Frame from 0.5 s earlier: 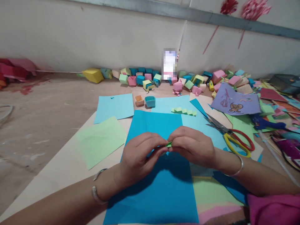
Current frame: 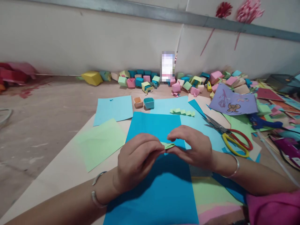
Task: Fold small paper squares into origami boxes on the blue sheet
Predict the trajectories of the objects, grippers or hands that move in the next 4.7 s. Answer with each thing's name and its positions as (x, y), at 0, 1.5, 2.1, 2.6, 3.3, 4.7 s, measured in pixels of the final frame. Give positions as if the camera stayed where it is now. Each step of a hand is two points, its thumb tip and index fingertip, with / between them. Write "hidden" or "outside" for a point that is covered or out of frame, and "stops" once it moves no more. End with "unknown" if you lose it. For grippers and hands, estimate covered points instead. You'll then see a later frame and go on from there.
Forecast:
light green folded origami paper: (167, 146) (162, 157) (156, 124) (160, 131) (165, 134) (164, 141)
left hand: (161, 150)/(164, 151) (164, 144)/(164, 150) (163, 137)/(163, 131) (160, 138)/(161, 140) (160, 141)/(162, 145) (170, 151)/(167, 157)
right hand: (167, 150)/(168, 142) (168, 148)/(168, 151) (166, 135)/(170, 134) (175, 133)/(170, 133) (178, 131)/(179, 134) (174, 135)/(179, 138)

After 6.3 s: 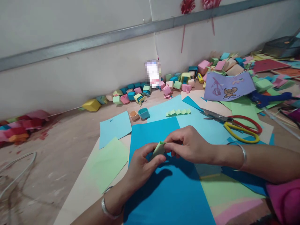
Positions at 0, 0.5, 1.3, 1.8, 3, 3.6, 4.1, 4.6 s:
light green folded origami paper: (159, 149) (160, 158) (161, 147) (160, 143) (163, 146) (164, 146) (164, 147) (165, 144)
left hand: (165, 154)/(165, 154) (158, 149)/(159, 153) (159, 144)/(167, 158) (161, 146)/(165, 149) (155, 151)/(156, 156) (154, 152)/(156, 157) (155, 162)/(159, 166) (160, 153)/(162, 146)
right hand: (165, 146)/(165, 153) (165, 152)/(166, 157) (166, 140)/(168, 145) (166, 137)/(169, 141) (165, 140)/(165, 139) (178, 143)/(177, 145) (186, 153)/(188, 161) (173, 178)/(168, 168)

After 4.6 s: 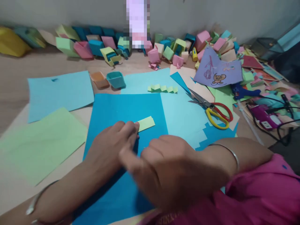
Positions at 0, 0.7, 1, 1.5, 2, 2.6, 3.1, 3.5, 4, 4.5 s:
light green folded origami paper: (142, 125) (144, 121) (142, 121) (139, 123) (138, 125) (136, 120) (134, 121) (135, 121) (136, 122) (138, 122)
left hand: (134, 135)/(137, 127) (142, 141)/(136, 134) (138, 132)/(135, 128) (130, 124)/(133, 119) (127, 127)/(135, 130) (130, 125)/(129, 123) (138, 137)/(129, 120) stops
right hand: (147, 167)/(142, 153) (161, 123)/(151, 109) (159, 118)/(153, 112) (151, 117)/(151, 115) (148, 118)/(143, 112) (155, 117)/(152, 123) (149, 128)/(148, 130) (150, 129)/(152, 130) (156, 125)/(145, 120) (159, 121)/(153, 118)

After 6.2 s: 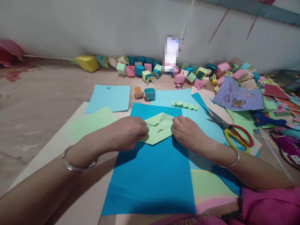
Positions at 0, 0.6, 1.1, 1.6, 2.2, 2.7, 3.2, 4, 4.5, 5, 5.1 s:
right hand: (178, 129)/(177, 132) (180, 130)/(176, 129) (172, 137)/(170, 138) (172, 136)/(167, 133) (168, 138)/(167, 138) (170, 140)/(169, 141) (170, 134)/(167, 132) (167, 131)/(171, 129) (169, 132)/(174, 128) (177, 132)/(181, 128) (178, 132)/(181, 128)

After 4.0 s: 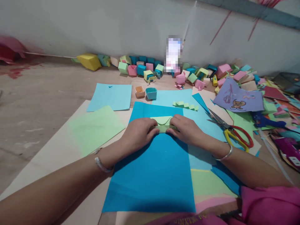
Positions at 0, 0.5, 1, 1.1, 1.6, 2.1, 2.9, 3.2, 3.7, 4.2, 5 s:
light green folded origami paper: (163, 124) (163, 125) (161, 125) (161, 125) (163, 124) (161, 124) (162, 125) (166, 129) (164, 143) (153, 138) (159, 133)
left hand: (159, 129)/(155, 131) (158, 131)/(152, 125) (150, 132)/(145, 122) (149, 132)/(143, 122) (148, 135)/(147, 130) (165, 153)/(159, 135) (156, 157)/(143, 147) (157, 141)/(158, 128) (153, 128)/(154, 136) (148, 120)/(151, 128) (162, 133)/(153, 137)
right hand: (167, 130)/(172, 129) (170, 132)/(175, 128) (177, 131)/(182, 128) (178, 131)/(182, 128) (179, 131)/(182, 128) (178, 132)/(182, 127) (176, 116)/(174, 113) (169, 123)/(167, 117) (171, 125)/(166, 122) (173, 130)/(170, 134) (166, 139)/(170, 139)

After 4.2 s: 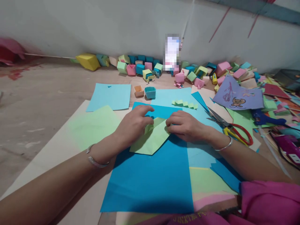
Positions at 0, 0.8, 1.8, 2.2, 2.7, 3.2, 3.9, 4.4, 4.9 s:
light green folded origami paper: (152, 137) (158, 132) (159, 130) (156, 131) (158, 130) (159, 131) (159, 134) stops
left hand: (147, 120)/(151, 127) (161, 132)/(152, 136) (157, 137)/(149, 139) (144, 142)/(134, 141) (150, 143)/(145, 135) (147, 138)/(150, 139) (152, 145)/(151, 145) (148, 140)/(154, 136) (151, 140)/(152, 143)
right hand: (172, 129)/(169, 133) (165, 138)/(169, 138) (171, 134)/(175, 130) (173, 134)/(177, 131) (173, 133)/(173, 129) (168, 144)/(169, 141) (191, 170)/(183, 163) unknown

